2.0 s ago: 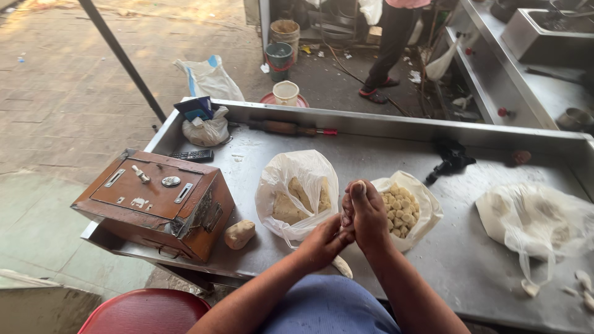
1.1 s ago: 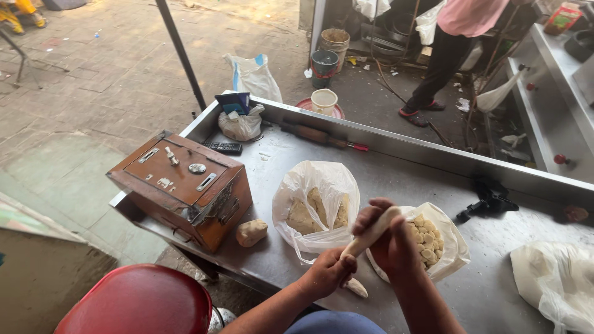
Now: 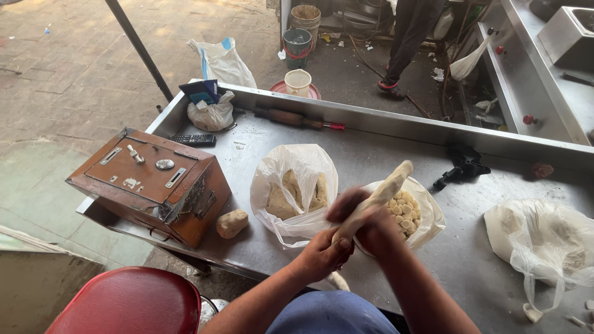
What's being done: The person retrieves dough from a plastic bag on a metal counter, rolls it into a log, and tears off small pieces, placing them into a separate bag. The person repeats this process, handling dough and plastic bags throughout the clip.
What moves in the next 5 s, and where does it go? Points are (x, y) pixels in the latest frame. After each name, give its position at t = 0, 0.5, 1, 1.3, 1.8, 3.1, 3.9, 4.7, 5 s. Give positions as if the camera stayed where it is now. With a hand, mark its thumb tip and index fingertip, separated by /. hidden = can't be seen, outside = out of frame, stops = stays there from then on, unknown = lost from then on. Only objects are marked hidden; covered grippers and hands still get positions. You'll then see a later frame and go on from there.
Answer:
long dough log: (357, 219) (372, 228) (369, 215) (381, 209) (372, 227) (379, 236) (392, 220) (392, 220) (400, 220)
left hand: (346, 241)/(348, 252) (372, 261)/(361, 264) (370, 245)/(366, 251) (369, 249)/(361, 254) (370, 270)/(368, 263) (366, 274)/(367, 277) (380, 263)/(375, 258) (359, 265)/(353, 257) (351, 263)/(342, 257)
right hand: (376, 208)/(352, 201) (395, 188)/(377, 206) (367, 206)/(354, 213) (395, 196)/(371, 197) (378, 213)/(362, 222) (380, 251)/(358, 226) (400, 214)/(380, 213) (414, 206)/(394, 200) (438, 198)/(416, 192)

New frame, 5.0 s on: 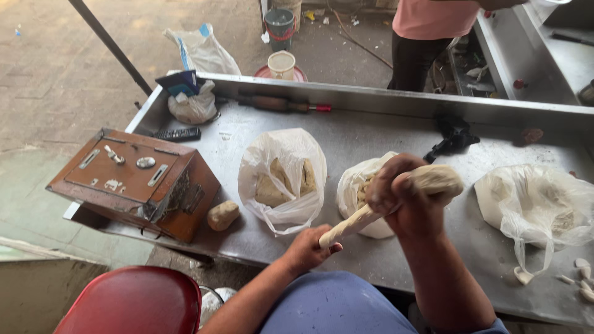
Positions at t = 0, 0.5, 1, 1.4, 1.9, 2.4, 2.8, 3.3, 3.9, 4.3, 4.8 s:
long dough log: (382, 204) (370, 220) (373, 253) (382, 248) (379, 236) (317, 224) (315, 213) (321, 218) (322, 226) (327, 228) (331, 231)
left hand: (340, 249)/(332, 244) (320, 253)/(315, 241) (310, 255)/(307, 235) (299, 251)/(296, 241) (321, 241)/(319, 232) (334, 239)/(332, 228) (324, 214)/(331, 210) (335, 217)/(336, 226) (333, 227)/(334, 226) (338, 234)/(337, 236) (341, 234)/(340, 239)
right hand: (411, 181)/(391, 175) (365, 201)/(363, 195) (376, 262)/(389, 240) (420, 297)/(436, 300) (328, 256)/(327, 220) (324, 179)/(305, 175) (303, 172)/(304, 173) (318, 175)/(315, 182) (325, 180)/(319, 185) (330, 184)/(321, 198) (338, 187)/(329, 203)

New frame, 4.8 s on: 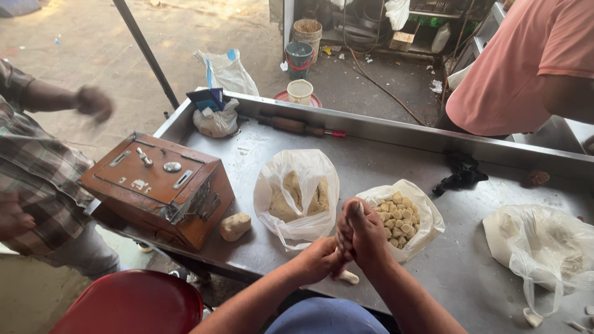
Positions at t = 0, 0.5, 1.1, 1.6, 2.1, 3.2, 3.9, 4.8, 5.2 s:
long dough log: (345, 245) (349, 250) (355, 249) (352, 249) (357, 238) (374, 224) (381, 230) (381, 234) (374, 225)
left hand: (353, 249)/(351, 255) (356, 253)/(356, 258) (361, 256)/(359, 254) (359, 261)/(355, 265) (358, 248)/(356, 256) (359, 247)/(356, 258) (360, 249)/(361, 261) (376, 263)/(372, 269) (361, 265)/(362, 258)
right hand: (357, 200)/(346, 216) (367, 202)/(354, 219) (374, 208)/(358, 217) (368, 209)/(354, 225) (370, 203)/(361, 214) (403, 211)/(373, 208) (412, 208)/(387, 210) (377, 225)/(364, 226) (373, 211)/(367, 209)

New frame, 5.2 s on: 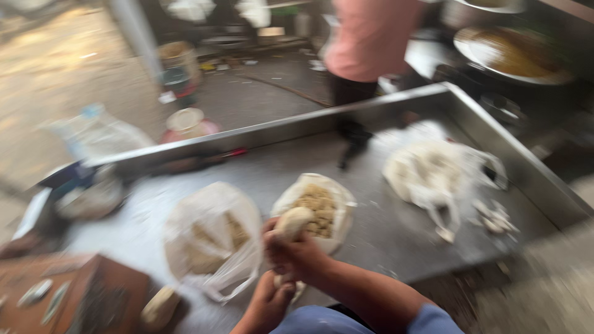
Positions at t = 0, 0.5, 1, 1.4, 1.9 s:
long dough log: (286, 241) (290, 246) (297, 245) (295, 250) (300, 248)
left hand: (294, 283)/(294, 275) (288, 270)/(291, 265) (301, 286)/(302, 289) (298, 278)/(295, 284) (301, 282)/(303, 282)
right hand: (273, 235)/(269, 233) (281, 271)/(265, 239) (289, 228)/(282, 235) (277, 241)/(277, 245) (288, 241)/(286, 242)

